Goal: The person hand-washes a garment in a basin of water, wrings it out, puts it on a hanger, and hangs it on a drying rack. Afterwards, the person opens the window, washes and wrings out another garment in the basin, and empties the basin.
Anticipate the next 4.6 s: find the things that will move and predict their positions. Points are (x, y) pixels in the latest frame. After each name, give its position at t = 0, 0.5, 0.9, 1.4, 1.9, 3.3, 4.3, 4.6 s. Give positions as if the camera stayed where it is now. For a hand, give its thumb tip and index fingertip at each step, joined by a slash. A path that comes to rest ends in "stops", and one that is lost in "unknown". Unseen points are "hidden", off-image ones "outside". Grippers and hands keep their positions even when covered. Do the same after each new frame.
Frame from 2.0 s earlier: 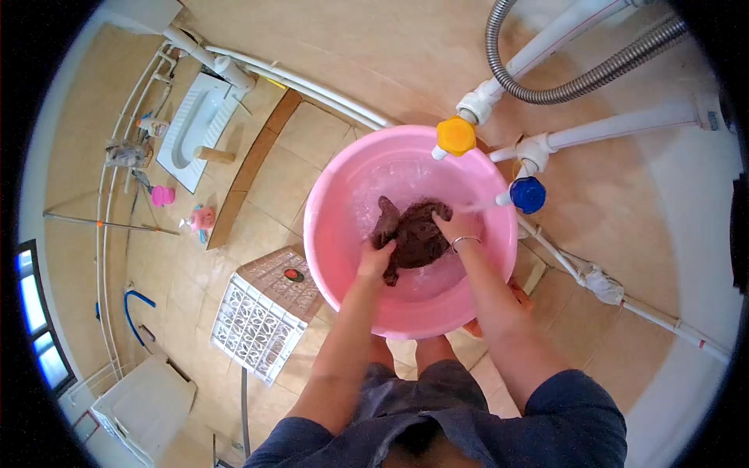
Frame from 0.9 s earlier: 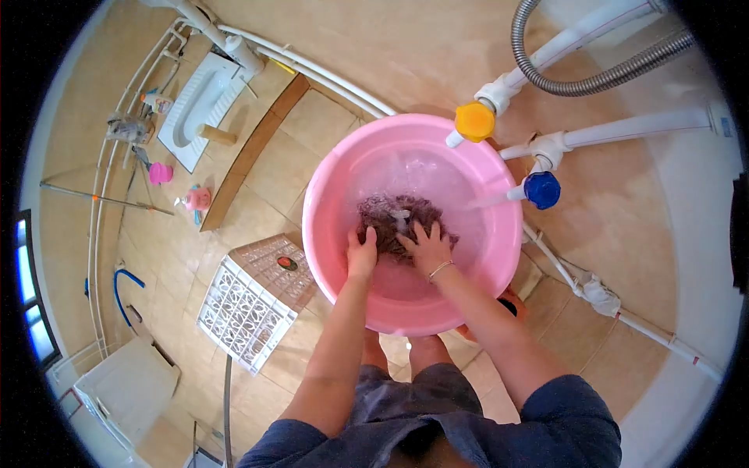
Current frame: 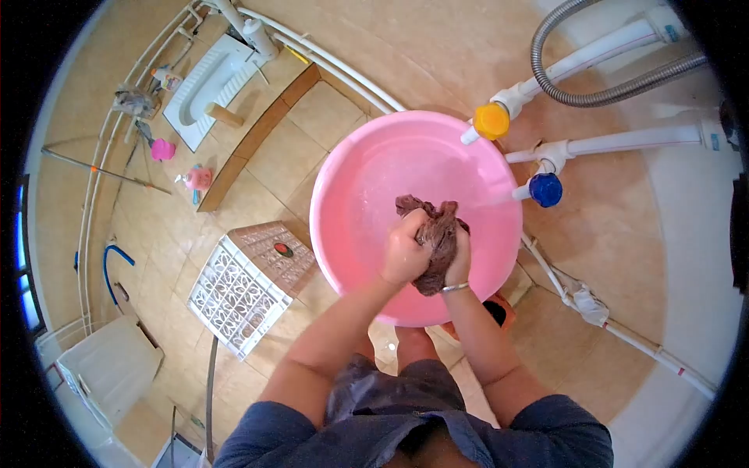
brown garment: (434, 242) (413, 219) (435, 227) (423, 226) (419, 229) (405, 219) (386, 221) (413, 225)
left hand: (429, 233)/(430, 221) (392, 240)/(393, 214) (411, 234)/(418, 206) (404, 256)/(404, 238) (395, 216)/(400, 237) (392, 212)/(392, 202) (367, 213)/(385, 207) (385, 241)/(393, 215)
right hand: (446, 230)/(437, 217) (420, 236)/(429, 215) (531, 209)/(555, 185) (527, 199)/(550, 170) (455, 201)/(482, 186) (427, 211)/(431, 211) (382, 230)/(392, 222) (443, 221)/(455, 205)

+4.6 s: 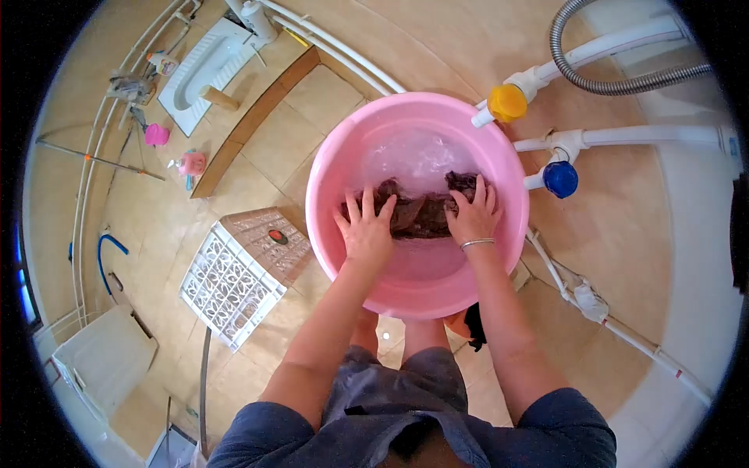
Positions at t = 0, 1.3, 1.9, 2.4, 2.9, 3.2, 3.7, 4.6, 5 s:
brown garment: (417, 213) (512, 250) (419, 218) (406, 230) (417, 227) (406, 237) (408, 220) (414, 219) (405, 227)
left hand: (386, 229)/(396, 201) (246, 230)/(248, 200) (425, 264)/(410, 259) (387, 197)/(390, 206) (393, 212)/(386, 201) (390, 209)/(382, 196) (365, 241)/(359, 222) (348, 239)/(346, 217) (370, 258)/(359, 238)
right hand: (447, 209)/(460, 193) (714, 247)/(688, 218) (443, 250)/(452, 239) (416, 202)/(427, 187) (446, 181)/(460, 171) (423, 208)/(428, 197) (457, 254)/(452, 240) (484, 205)/(483, 210) (421, 219)/(429, 221)

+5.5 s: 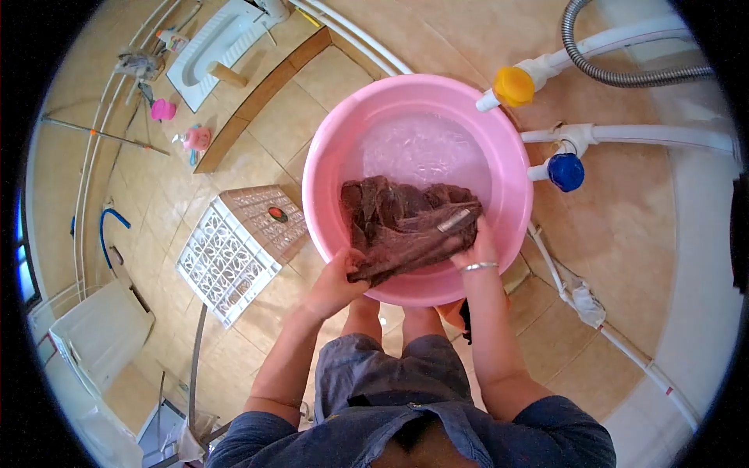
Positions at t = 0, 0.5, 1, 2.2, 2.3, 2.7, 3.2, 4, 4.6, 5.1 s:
brown garment: (408, 227) (479, 166) (418, 164) hidden (688, 356) (422, 189) (487, 178) (489, 184) (453, 172) (453, 174)
left hand: (369, 280)/(369, 259) (212, 20)/(315, 21) (416, 207)/(412, 195) unknown
right hand: (476, 210)/(459, 201) (623, 159)/(602, 120) (446, 207)/(439, 188) unknown

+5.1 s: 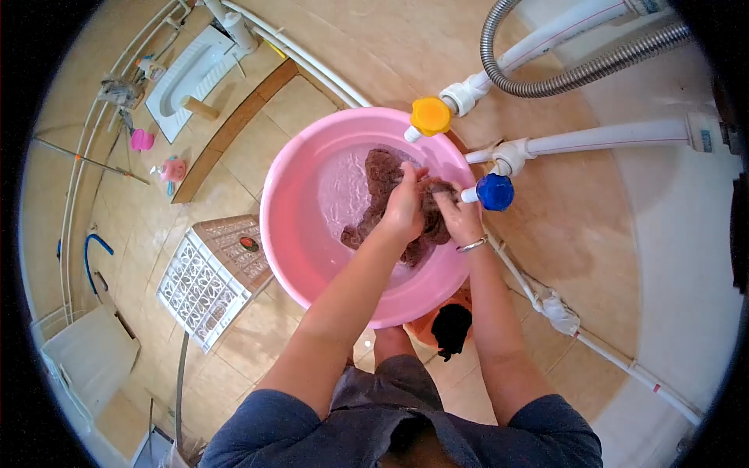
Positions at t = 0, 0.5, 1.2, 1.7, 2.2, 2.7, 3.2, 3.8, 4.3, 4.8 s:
brown garment: (396, 201) (401, 194) (422, 192) (429, 210) (428, 200) (427, 207) (421, 202) (429, 210) (432, 201) (439, 204)
left hand: (408, 163)/(429, 170) (423, 194)/(426, 190) (400, 196)/(408, 202) (421, 170)/(434, 179) (423, 171)/(437, 172) (428, 177)/(433, 181) (397, 163)/(397, 160) (424, 178)/(431, 176) (443, 215)/(444, 210) (460, 227)/(456, 212)
right hand: (436, 193)/(439, 184) (435, 181)/(445, 179) (440, 182)/(441, 179) (437, 179)/(436, 178) (437, 175)/(446, 161) (430, 176)/(440, 174) (430, 210)/(437, 191) (437, 193)/(441, 188) (458, 169)/(439, 163) (441, 171)/(444, 168)

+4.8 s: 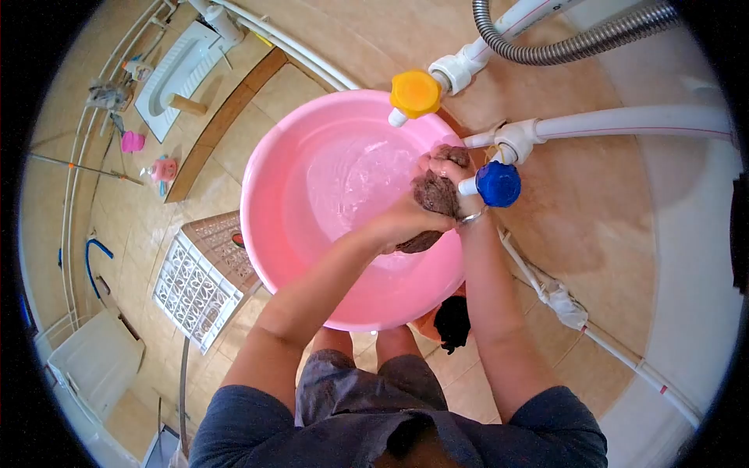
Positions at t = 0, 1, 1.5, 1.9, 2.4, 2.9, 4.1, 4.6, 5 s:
brown garment: (434, 197) (438, 164) (436, 168) (446, 205) (437, 191) (430, 203) (430, 196) (426, 159) (433, 166)
left hand: (458, 223)/(454, 204) (454, 162)/(457, 161) (463, 180)/(446, 167) (432, 188)/(417, 188) (417, 172)/(439, 177) (425, 190)/(458, 199) (454, 205)/(453, 195) (441, 157)/(444, 153) (450, 165)/(457, 163)
right hand: (435, 159)/(439, 155) (470, 187)/(502, 158) (506, 200)/(504, 180) (451, 167)/(454, 167) (441, 156)/(439, 162) (471, 160)/(429, 134) (424, 154)/(432, 153) (519, 187)/(521, 166) (505, 211)/(505, 151)

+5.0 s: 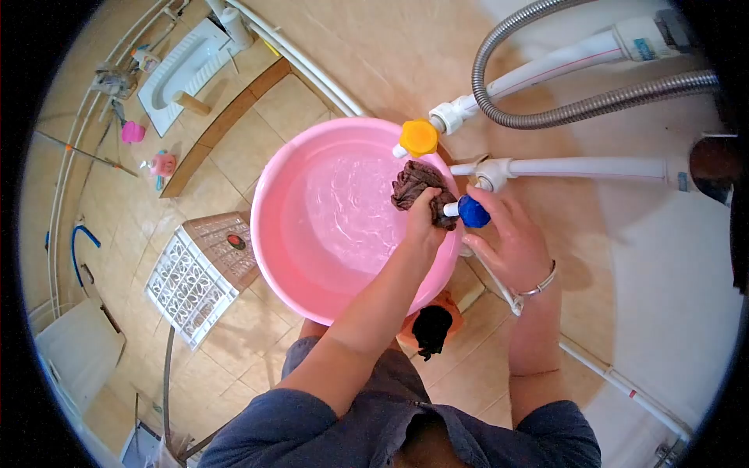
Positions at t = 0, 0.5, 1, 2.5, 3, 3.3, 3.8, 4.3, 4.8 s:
brown garment: (423, 190) (398, 236) (397, 319) (378, 394) outside (236, 438) outside (347, 458) (333, 436)
left hand: (438, 189)/(443, 188) (404, 239)/(411, 233) (378, 332)/(422, 327) (380, 416)/(398, 377) outside (221, 379)/(230, 369) outside outside outside
right hand: (478, 231)/(482, 188) (461, 223)/(482, 187) (456, 281)/(415, 257) (369, 382)/(367, 368) outside outside outside (349, 352)/(378, 405) (289, 368)/(332, 407)

